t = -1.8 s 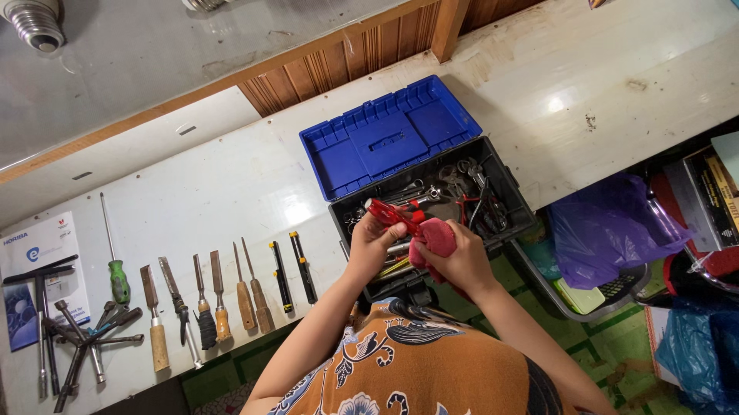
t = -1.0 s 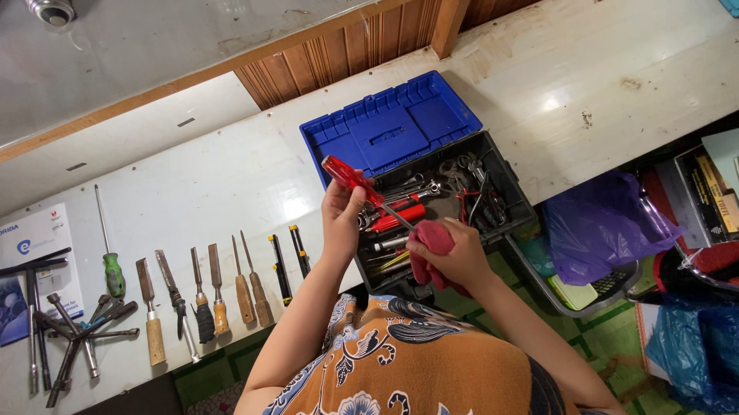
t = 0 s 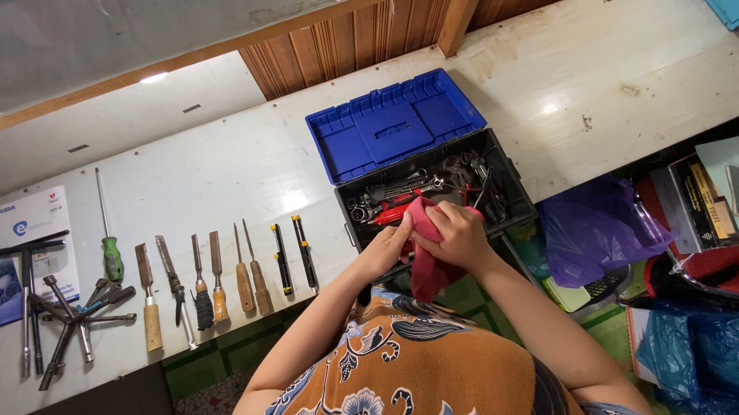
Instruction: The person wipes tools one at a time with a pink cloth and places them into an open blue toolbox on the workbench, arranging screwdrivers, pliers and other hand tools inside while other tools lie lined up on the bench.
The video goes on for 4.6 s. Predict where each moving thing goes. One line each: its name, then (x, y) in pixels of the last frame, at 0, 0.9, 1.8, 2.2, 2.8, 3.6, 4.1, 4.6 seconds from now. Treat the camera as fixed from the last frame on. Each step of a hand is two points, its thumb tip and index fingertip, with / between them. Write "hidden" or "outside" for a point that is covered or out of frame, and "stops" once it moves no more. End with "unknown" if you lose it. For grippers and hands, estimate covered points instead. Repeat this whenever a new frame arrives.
pink cloth: (427, 240) (427, 249) (440, 237) (447, 243) (456, 238) (428, 213) (445, 222) (440, 254)
red-handled screwdriver: (408, 241) (392, 248) (405, 235) (449, 196) (398, 209) (402, 226) (406, 239) (409, 249)
left hand: (407, 215)/(414, 251) (403, 257)/(404, 247) (408, 243)/(410, 234) (428, 226)/(419, 215) (390, 200)/(402, 197) (391, 186)/(419, 195) (413, 217)/(394, 251) (419, 244)/(400, 260)
right hand: (411, 233)/(427, 209) (423, 273)/(420, 217) (423, 262)/(428, 216) (462, 210)/(460, 198) (444, 247)/(446, 208) (432, 260)/(424, 226) (453, 253)/(444, 221) (436, 262)/(440, 239)

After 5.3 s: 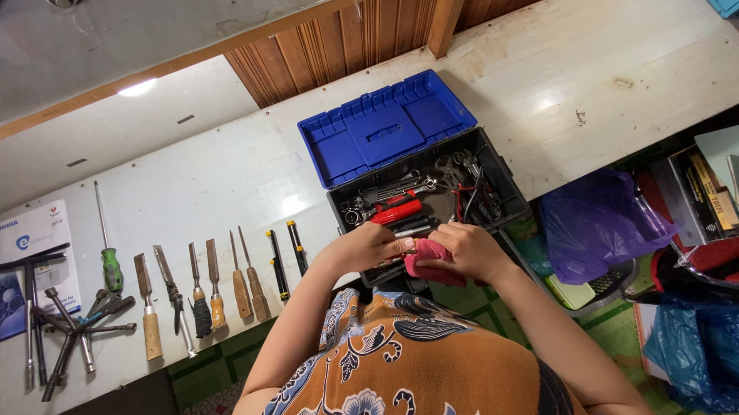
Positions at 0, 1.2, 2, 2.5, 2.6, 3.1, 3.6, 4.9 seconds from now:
pink cloth: (431, 258) (434, 256) (430, 257) (440, 243) (438, 237) (448, 231) (447, 238) (481, 198)
red-handled screwdriver: (398, 252) (386, 246) (395, 244) (398, 242) (403, 243) (399, 244) (394, 240) (412, 229)
left hand: (413, 244)/(385, 260) (401, 237)/(362, 250) (413, 241)/(386, 252) (400, 243)/(396, 235) (408, 242)/(401, 223) (399, 239)/(396, 224) (390, 238)/(389, 221) (415, 221)/(412, 210)
right hand: (422, 264)/(434, 243) (430, 246)/(437, 232) (417, 250)/(421, 238) (434, 239)/(434, 217) (423, 238)/(425, 219) (446, 230)/(442, 209) (452, 218)/(454, 208) (543, 190)/(500, 167)

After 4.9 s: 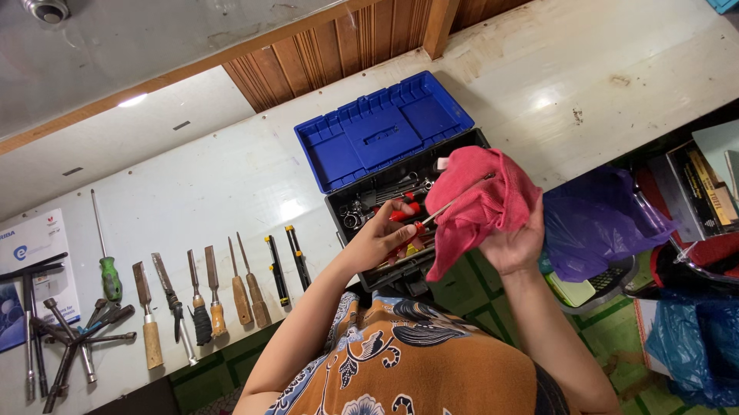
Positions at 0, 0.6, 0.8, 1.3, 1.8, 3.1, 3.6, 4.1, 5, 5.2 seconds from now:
pink cloth: (479, 202) (465, 214) (510, 193) (443, 231) (431, 236) (432, 228) (413, 218) (319, 269) (256, 273) (274, 238)
red-handled screwdriver: (410, 233) (416, 240) (409, 240) (416, 202) (411, 207) (391, 216) (383, 258) (302, 314) (221, 341) (196, 345)
left hand: (413, 225)/(409, 214) (422, 235)/(420, 225) (411, 237)/(412, 224) (425, 227)/(422, 210) (413, 211)/(418, 218) (381, 211)/(387, 212) (370, 229)/(375, 220) (310, 309)/(317, 292) (234, 347)/(242, 324) (205, 349)/(212, 328)
right hand: (541, 194)/(497, 170) (482, 214)/(467, 190) (538, 185)/(527, 159) (452, 258)/(452, 182) (420, 245)/(424, 217) (429, 252)/(421, 218) (414, 230)/(413, 184) (319, 243)/(315, 239) (252, 238)/(250, 236) (276, 203)/(269, 205)

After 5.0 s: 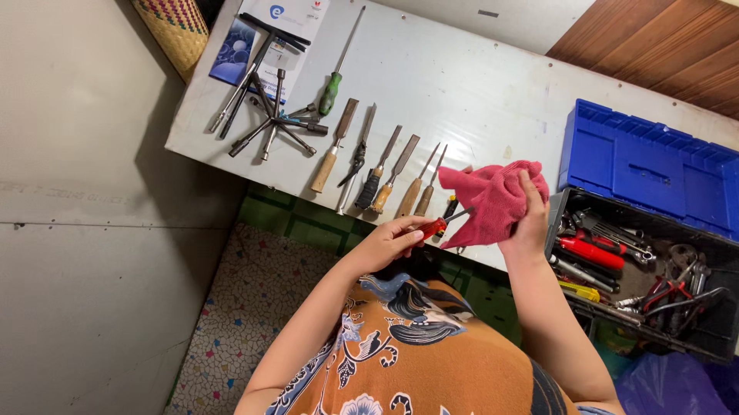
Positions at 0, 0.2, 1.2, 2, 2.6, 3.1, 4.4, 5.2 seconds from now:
pink cloth: (493, 202) (517, 184) (390, 185) (392, 184) (474, 232) (565, 326) (608, 370) (670, 379)
red-handled screwdriver: (432, 228) (389, 205) (369, 73) (369, 64) (356, 82) stops
left hand: (418, 236)/(431, 223) (379, 210)/(390, 199) (372, 94)/(366, 77) (378, 95)/(375, 80) (473, 230)/(486, 207) (568, 303)/(579, 297) (571, 302)/(576, 299) (562, 308)/(574, 301)
right hand: (529, 175)/(523, 170) (562, 162)/(547, 156) (398, 168)/(400, 166) (407, 170)/(413, 166) (497, 248)/(506, 226) (600, 365)/(632, 345) (650, 397)/(655, 374) (724, 398)/(715, 366)

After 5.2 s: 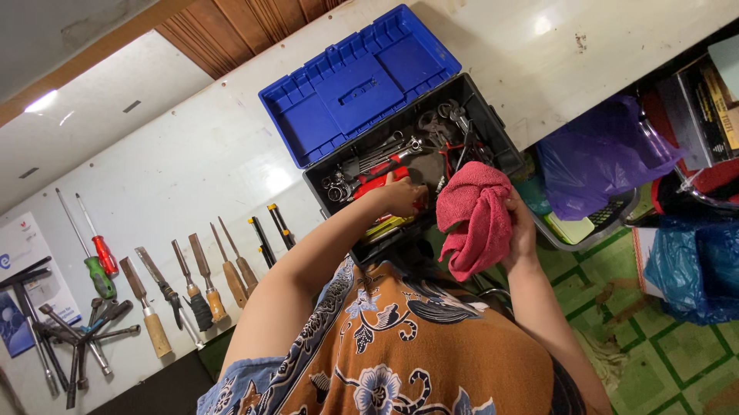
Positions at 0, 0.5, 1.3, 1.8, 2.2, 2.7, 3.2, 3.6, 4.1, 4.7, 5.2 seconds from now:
pink cloth: (476, 217) (469, 201) (379, 229) (382, 223) (393, 234) (385, 221) (389, 216) (400, 221) (398, 246) (409, 224) (439, 214)
red-handled screwdriver: (416, 204) (384, 193) (342, 184) (348, 178) (319, 168) (368, 215) (361, 222) (372, 233) (376, 238) (394, 197) (403, 202)
left hand: (414, 216)/(421, 198) (401, 179)/(399, 164) (321, 172)/(328, 156) (358, 194)/(367, 182) (315, 173)/(325, 163) (352, 192)/(391, 186) (367, 227)/(368, 205) (369, 240)/(373, 221) (371, 254)/(371, 241) (377, 212)/(393, 225) (382, 215)/(389, 230)
right hand: (508, 196)/(493, 174) (499, 187)/(489, 163) (365, 234)/(371, 179) (374, 231)/(382, 186) (398, 240)/(395, 198) (363, 249)/(374, 205) (372, 240)/(367, 207) (406, 185)/(406, 170) (385, 265)/(381, 218) (396, 234)/(415, 190) (444, 188)/(456, 162)

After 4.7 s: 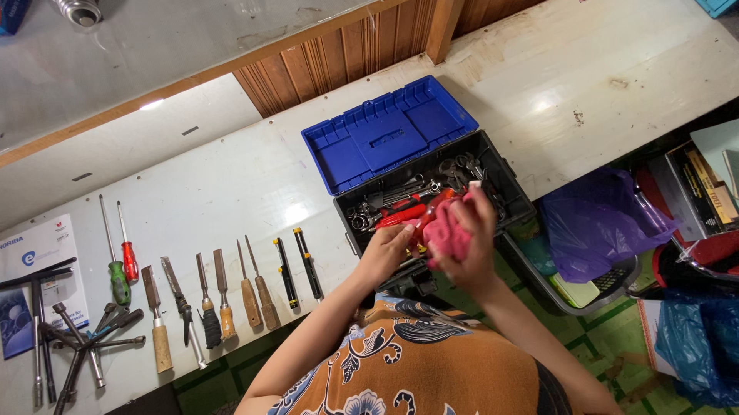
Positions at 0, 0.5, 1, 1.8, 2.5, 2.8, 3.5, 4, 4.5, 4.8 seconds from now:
pink cloth: (447, 231) (467, 234) (460, 232) (488, 227) (453, 253) (445, 254) (451, 266) (447, 246) (404, 239) (420, 237)
red-handled screwdriver: (428, 216) (436, 221) (446, 235) (418, 235) (427, 251) (425, 253) (419, 256) (443, 214) (389, 193) (412, 197)
left hand: (414, 227)/(425, 241) (418, 230)/(421, 246) (426, 245)/(403, 226) (406, 250)/(391, 238) (415, 262)/(405, 251) (417, 262)/(413, 249) (419, 261)/(417, 249) (432, 222)/(438, 207) (394, 214)/(409, 205) (409, 220)/(420, 210)
right hand: (434, 240)/(454, 201) (474, 210)/(482, 191) (512, 202)/(470, 200) (540, 211)/(522, 197) (434, 270)/(438, 243) (412, 272)/(413, 241) (428, 275)/(423, 243) (443, 222)/(447, 210) (396, 284)/(401, 239) (417, 241)/(426, 214)

